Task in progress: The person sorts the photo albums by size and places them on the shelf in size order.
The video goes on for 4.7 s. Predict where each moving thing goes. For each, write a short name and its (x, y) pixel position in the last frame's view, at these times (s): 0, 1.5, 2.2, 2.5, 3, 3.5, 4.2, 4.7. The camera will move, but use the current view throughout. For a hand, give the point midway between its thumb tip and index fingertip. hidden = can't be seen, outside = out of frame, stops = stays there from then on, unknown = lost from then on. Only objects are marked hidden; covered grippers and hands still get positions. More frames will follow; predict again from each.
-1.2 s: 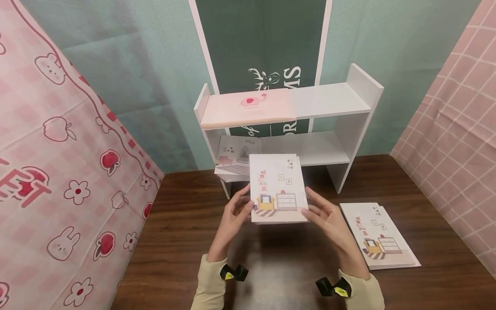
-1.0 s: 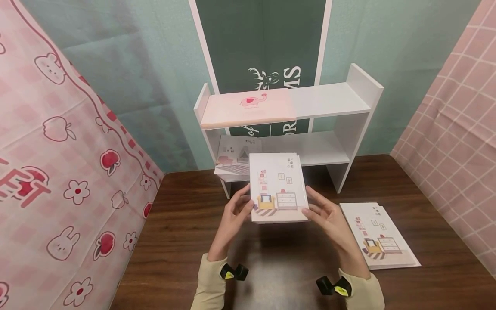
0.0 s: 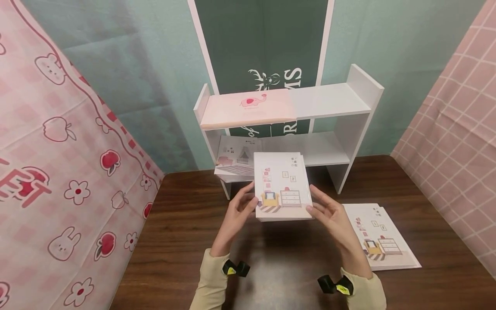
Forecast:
stack of white illustrated photo albums: (282, 185) (285, 179) (285, 175) (286, 174) (286, 173) (286, 172) (286, 171) (285, 168)
left hand: (260, 192) (264, 186) (266, 183) (266, 183) (273, 189) (274, 191) (279, 195) (280, 193)
right hand: (316, 199) (318, 191) (317, 186) (313, 189) (310, 194) stops

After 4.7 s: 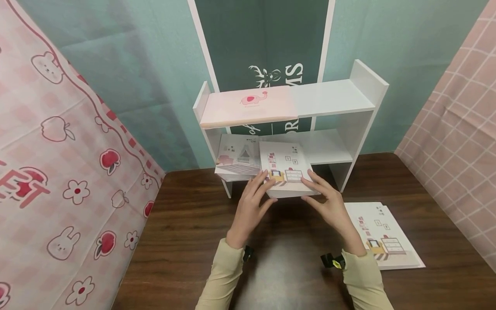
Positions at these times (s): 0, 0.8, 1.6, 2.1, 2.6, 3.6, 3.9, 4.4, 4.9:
stack of white illustrated photo albums: (287, 167) (285, 165) (284, 162) (282, 160) (282, 160) (280, 157) stops
left hand: (281, 193) (278, 189) (276, 184) (275, 183) (274, 181) (271, 175) (271, 173) stops
right hand: (310, 191) (307, 187) (305, 184) (305, 182) (304, 181) (304, 176) stops

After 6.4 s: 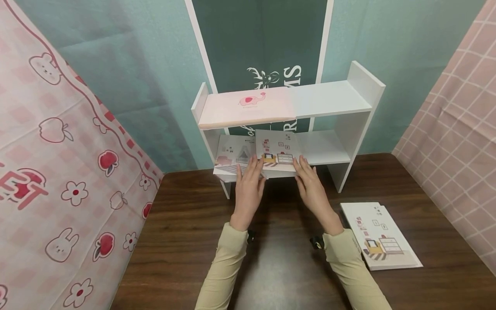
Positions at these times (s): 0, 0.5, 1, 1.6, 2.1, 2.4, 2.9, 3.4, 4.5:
left hand: (269, 169) (272, 171) (279, 177) (287, 188) (298, 194) (302, 197) (312, 203) (317, 207) (324, 217)
right hand: (301, 169) (303, 172) (309, 177) (317, 181) (322, 183) (325, 185) (335, 188) (342, 192) (357, 202)

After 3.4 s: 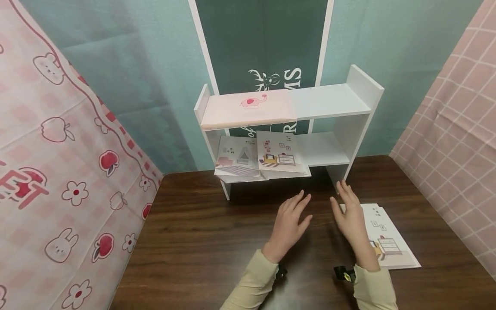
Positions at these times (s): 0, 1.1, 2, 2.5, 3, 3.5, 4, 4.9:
left hand: (318, 208) (324, 217) (328, 224) (330, 227) (334, 231) (337, 233) (340, 236) (347, 241)
right hand: (342, 192) (357, 202) (366, 208) (369, 212) (375, 216) (382, 219) (394, 223) (402, 228)

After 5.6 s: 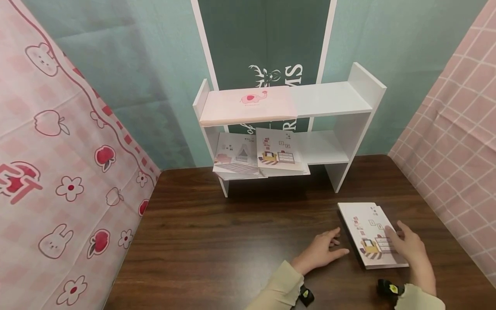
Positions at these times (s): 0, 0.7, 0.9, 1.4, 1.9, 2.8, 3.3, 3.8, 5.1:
stack of white illustrated photo albums: (375, 234) (375, 234) (375, 234) (374, 235) (373, 234) (373, 233) (372, 233) (371, 232) (365, 231)
left hand: (351, 242) (359, 246) (359, 246) (362, 247) (360, 243) (359, 243) (359, 242) (359, 239) (354, 238)
right hand: (405, 226) (405, 229) (405, 230) (404, 230) (402, 230) (401, 229) (401, 229) (400, 231) (393, 235)

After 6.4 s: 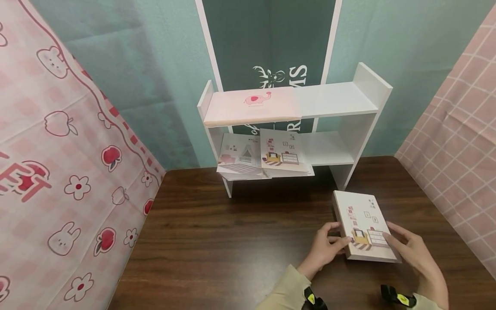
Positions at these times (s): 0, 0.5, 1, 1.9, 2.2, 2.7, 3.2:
stack of white illustrated photo albums: (366, 226) (365, 223) (364, 220) (362, 214) (361, 213) (361, 210) (358, 205)
left hand: (354, 234) (352, 232) (352, 230) (349, 225) (349, 224) (348, 222) (346, 218)
right hand: (395, 232) (394, 229) (394, 226) (394, 221) (393, 219) (394, 216) (391, 209)

